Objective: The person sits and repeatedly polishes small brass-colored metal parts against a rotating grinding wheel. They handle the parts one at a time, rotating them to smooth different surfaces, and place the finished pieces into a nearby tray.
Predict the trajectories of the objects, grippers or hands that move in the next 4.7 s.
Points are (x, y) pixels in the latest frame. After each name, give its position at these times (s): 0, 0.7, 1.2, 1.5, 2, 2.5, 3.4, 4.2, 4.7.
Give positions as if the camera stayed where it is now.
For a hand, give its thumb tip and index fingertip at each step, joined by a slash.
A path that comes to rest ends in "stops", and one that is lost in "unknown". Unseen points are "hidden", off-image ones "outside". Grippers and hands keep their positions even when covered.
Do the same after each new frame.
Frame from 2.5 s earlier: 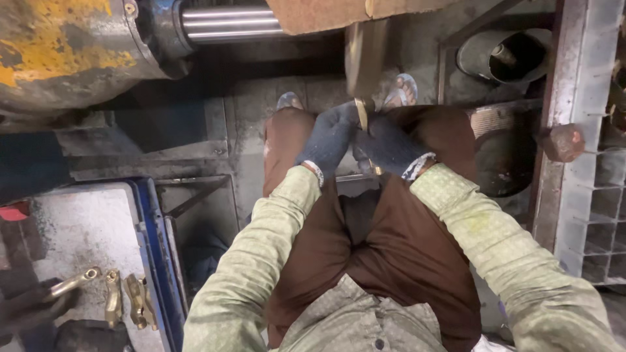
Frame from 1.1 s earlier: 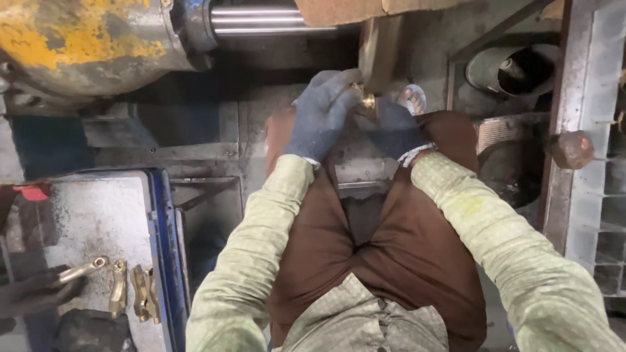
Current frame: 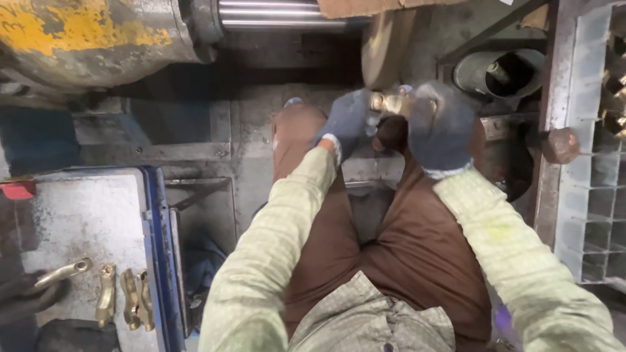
brass lever handle: (393, 103) (385, 114) (403, 107) (394, 94) (394, 98) (387, 133) (377, 101) (395, 194) (379, 109)
left hand: (375, 103)/(379, 99) (376, 123)/(385, 138) (358, 97)/(366, 111) (357, 76)/(367, 92) (356, 72)/(366, 90) (381, 121)/(365, 105) (368, 95)/(366, 96) (398, 159)/(415, 122) (375, 97)/(379, 95)
right hand: (418, 95)/(422, 93) (400, 52)/(406, 45) (426, 116)/(426, 120) (423, 83)/(424, 89) (428, 98)/(421, 109) (404, 168)/(399, 155) (375, 126)/(378, 106) (387, 232)/(405, 224) (380, 126)/(378, 115)

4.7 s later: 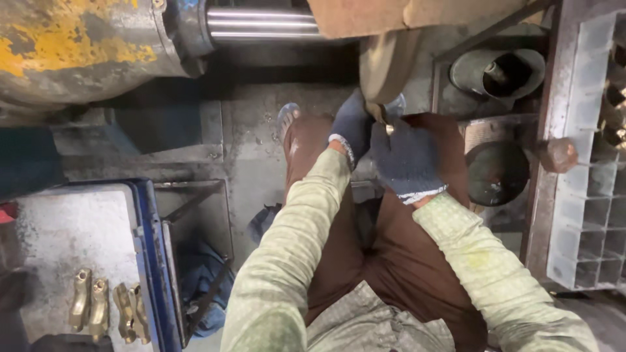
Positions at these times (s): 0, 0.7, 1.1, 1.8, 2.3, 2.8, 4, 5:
brass lever handle: (379, 115) (385, 169) (382, 124) (383, 125) (373, 138) (350, 108) (351, 91) (379, 123)
left hand: (376, 101)/(380, 99) (366, 130)/(380, 119) (373, 115)/(371, 99) (368, 124)/(365, 103) (359, 136)/(352, 113) (316, 105)/(320, 100) (324, 84)/(324, 91) (367, 101)/(364, 86)
right hand: (381, 136)/(380, 124) (395, 214)/(388, 219) (390, 159)/(389, 152) (374, 165)/(378, 150) (394, 181)/(395, 160) (394, 98)/(396, 81) (390, 101)/(379, 96) (385, 156)/(388, 150)

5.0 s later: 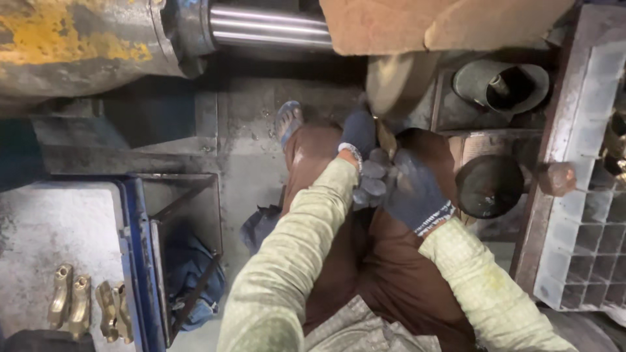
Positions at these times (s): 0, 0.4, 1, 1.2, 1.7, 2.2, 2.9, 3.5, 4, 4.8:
brass lever handle: (384, 135) (386, 129) (386, 125) (394, 177) (381, 115) (398, 154) (388, 160) (383, 133) (382, 124) (391, 162)
left hand: (372, 111)/(370, 95) (371, 104)/(368, 91) (374, 107)/(371, 108) (344, 155)/(346, 142) (344, 94)/(344, 116) (357, 188)/(358, 180) (342, 117)/(379, 128) (372, 127)/(369, 133) (346, 85)/(362, 92) (373, 135)/(377, 128)
right hand: (391, 171)/(393, 165) (371, 169)/(386, 150) (378, 168)/(379, 140) (420, 202)/(423, 179) (412, 122)/(413, 99) (387, 176)/(396, 149) (397, 213)/(386, 221) (392, 162)/(379, 166) (370, 183)/(373, 166) (390, 226)/(376, 206)

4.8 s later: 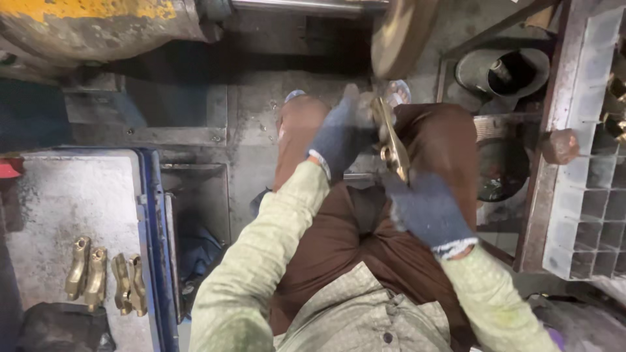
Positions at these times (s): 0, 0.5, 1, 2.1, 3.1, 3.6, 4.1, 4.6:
brass lever handle: (393, 140) (390, 104) (400, 169) (375, 91) (578, 185) hidden hidden hidden
brass lever handle: (138, 285) (138, 285) (138, 285) (138, 285) (138, 285) (138, 285) (138, 285) (122, 264)
left hand: (376, 114)/(379, 109) (375, 101)/(366, 89) (349, 115)/(371, 114) (321, 80)/(329, 74) (338, 110)/(329, 101) (345, 120)/(342, 113) (111, 233)/(83, 235) (141, 278)/(122, 289)
right hand: (393, 202)/(380, 183) (391, 127)/(391, 126) (393, 231)/(392, 235) (405, 99)/(402, 90) (598, 213)/(568, 208) (579, 185)/(546, 188) (362, 167)/(361, 167) (349, 160)/(354, 160)

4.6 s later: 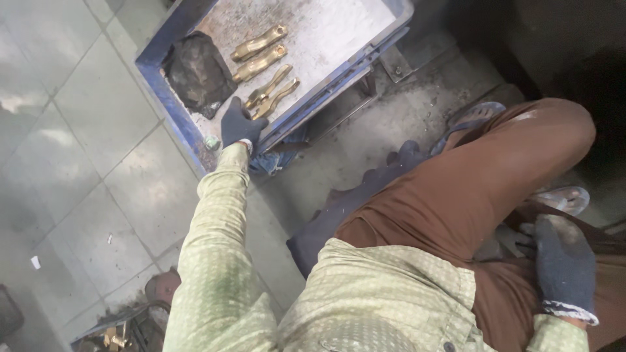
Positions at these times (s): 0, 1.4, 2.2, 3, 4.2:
brass lever handle: (275, 100) outside (587, 248) outside outside
left hand: (266, 122)/(246, 114) outside (616, 210)/(602, 222) outside outside
right hand: (543, 221)/(534, 222) (595, 236)/(588, 238) (574, 244)/(557, 243) (585, 221)/(604, 216) outside

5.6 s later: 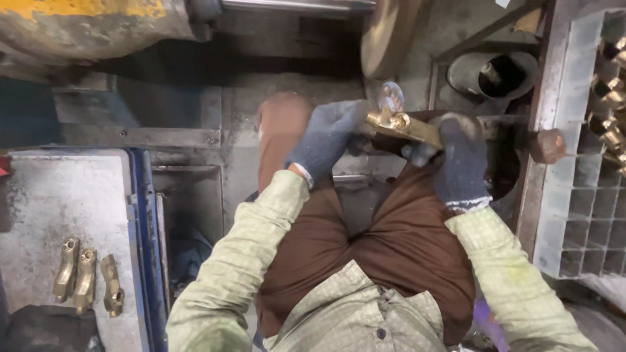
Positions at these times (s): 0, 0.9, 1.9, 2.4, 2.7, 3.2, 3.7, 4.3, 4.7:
brass lever handle: (403, 127) (380, 107) (378, 100) (367, 82) (370, 99) (381, 147) (367, 98) (374, 104) (368, 119)
left hand: (358, 108)/(371, 119) (353, 73)/(357, 97) (364, 101)/(359, 79) (358, 102)/(356, 86) (368, 106)/(364, 101) (359, 103)/(377, 97) (363, 106)/(362, 92) (361, 106)/(361, 85) (334, 89)/(346, 86)
right hand: (448, 121)/(432, 142) (403, 134)/(396, 143) (378, 125)/(376, 107) (370, 101)/(368, 89) (363, 116)/(363, 102) (384, 191)/(377, 181) (375, 127)/(367, 111) (347, 131)/(352, 110) (385, 161)/(376, 131)

